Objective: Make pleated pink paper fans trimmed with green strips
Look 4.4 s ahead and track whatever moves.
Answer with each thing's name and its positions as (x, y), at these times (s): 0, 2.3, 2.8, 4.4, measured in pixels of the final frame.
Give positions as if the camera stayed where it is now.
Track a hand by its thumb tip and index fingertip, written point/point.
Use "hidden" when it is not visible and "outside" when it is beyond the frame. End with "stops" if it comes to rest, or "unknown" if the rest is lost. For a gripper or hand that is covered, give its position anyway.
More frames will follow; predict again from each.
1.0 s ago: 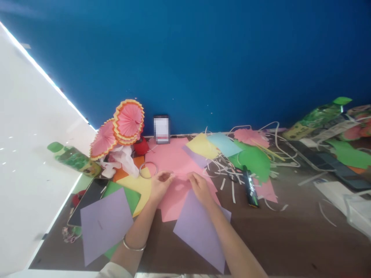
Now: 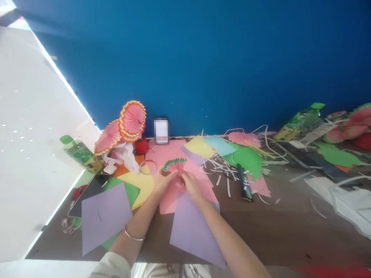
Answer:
pink pleated fan with green trim: (176, 167) (178, 182) stops
thin roll of double-sided tape: (148, 168) (149, 169) (168, 171) (163, 179)
left hand: (179, 171)/(176, 170) (149, 175)/(153, 177) (163, 176)/(166, 178) (159, 176)/(165, 171)
right hand: (181, 169)/(180, 179) (192, 173)/(188, 172) (185, 178)/(181, 169) (179, 195)/(172, 190)

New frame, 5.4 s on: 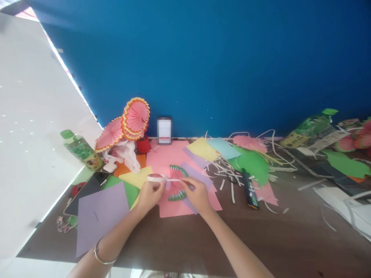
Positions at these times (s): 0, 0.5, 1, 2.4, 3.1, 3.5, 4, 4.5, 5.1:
thin roll of double-sided tape: (157, 179) (168, 170) (168, 169) (163, 172) (164, 173) (167, 171) (167, 172) (145, 165) (146, 167)
white strip of tape: (174, 180) (181, 176) (182, 175) (181, 179) (181, 179) (187, 179) (196, 178) (208, 177) (207, 174)
left hand: (165, 183)/(161, 194) (162, 171)/(162, 159) (175, 162)/(175, 165) (166, 183)/(170, 178) (165, 183)/(170, 177) (171, 182)/(175, 179) (172, 184)/(173, 187) (153, 170)/(151, 173) (175, 174)/(178, 167)
right hand: (183, 181)/(179, 181) (186, 177)/(181, 179) (188, 176)/(185, 176) (191, 176)/(189, 179) (192, 178)/(191, 179) (184, 181)/(178, 178) (186, 181)/(181, 186) (206, 175)/(201, 176) (202, 173)/(202, 161)

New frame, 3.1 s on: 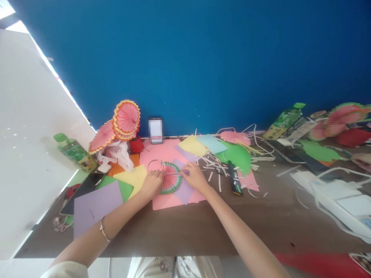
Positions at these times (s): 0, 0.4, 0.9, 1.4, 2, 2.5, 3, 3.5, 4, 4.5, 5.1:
pink pleated fan with green trim: (170, 178) (170, 178) (170, 178) (170, 178) (171, 178) (178, 182) (174, 180) (171, 180) (171, 182) (170, 183) (173, 186)
thin roll of double-sided tape: (156, 169) (158, 166) (158, 167) (138, 163) stops
white strip of tape: (172, 174) (177, 172) (184, 170) (193, 167) (194, 166) (189, 166) (185, 167) (180, 167) (176, 173) (174, 174) (178, 171)
left hand: (157, 178)/(162, 173) (162, 176)/(166, 173) (162, 177)/(164, 180) (146, 167)/(144, 170) (167, 169)/(169, 163) (177, 171)/(175, 171) (179, 183)/(180, 175) (176, 182)/(177, 173) (176, 184)/(178, 175) (175, 178)/(178, 177) (177, 182)/(177, 168)
right hand: (182, 172)/(181, 173) (173, 173)/(168, 172) (174, 173)/(170, 179) (191, 166)/(187, 167) (190, 166)/(189, 155) (180, 167)/(205, 146) (181, 163)/(195, 147) (179, 171)/(180, 166) (177, 171)/(179, 164) (176, 171)/(177, 165) (182, 169)/(185, 167)

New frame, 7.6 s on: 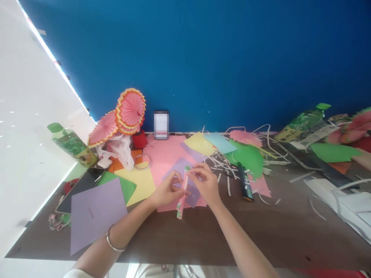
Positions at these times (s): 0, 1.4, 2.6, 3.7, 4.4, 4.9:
pink pleated fan with green trim: (183, 192) (185, 192) (185, 195) (181, 199) (167, 198) (166, 204)
white strip of tape: (184, 186) (187, 186) (185, 187) (184, 183) (180, 177) hidden
left hand: (187, 190)/(180, 183) (189, 192)/(189, 178) (188, 190)/(184, 174) (187, 187)/(185, 177) (183, 178)/(184, 180) (182, 181)/(186, 183)
right hand: (189, 173)/(188, 173) (191, 175)/(187, 176) (190, 173)/(189, 174) (187, 174)/(191, 167) (187, 175)/(184, 173) (184, 178)/(184, 181)

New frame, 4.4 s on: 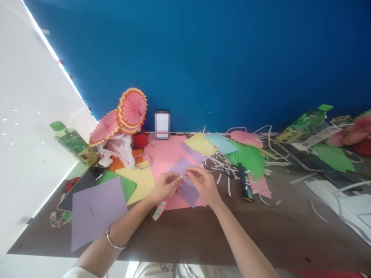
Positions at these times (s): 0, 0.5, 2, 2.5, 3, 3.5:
pink pleated fan with green trim: (168, 198) (166, 203) (172, 188) stops
left hand: (183, 177)/(184, 180) (183, 181)/(186, 183) (168, 165)/(169, 157) (140, 153)/(141, 147) (134, 149)/(138, 146) (148, 149)/(152, 148)
right hand: (187, 174)/(185, 172) (184, 177)/(184, 181) (220, 161)/(216, 160) (203, 165)/(200, 165) stops

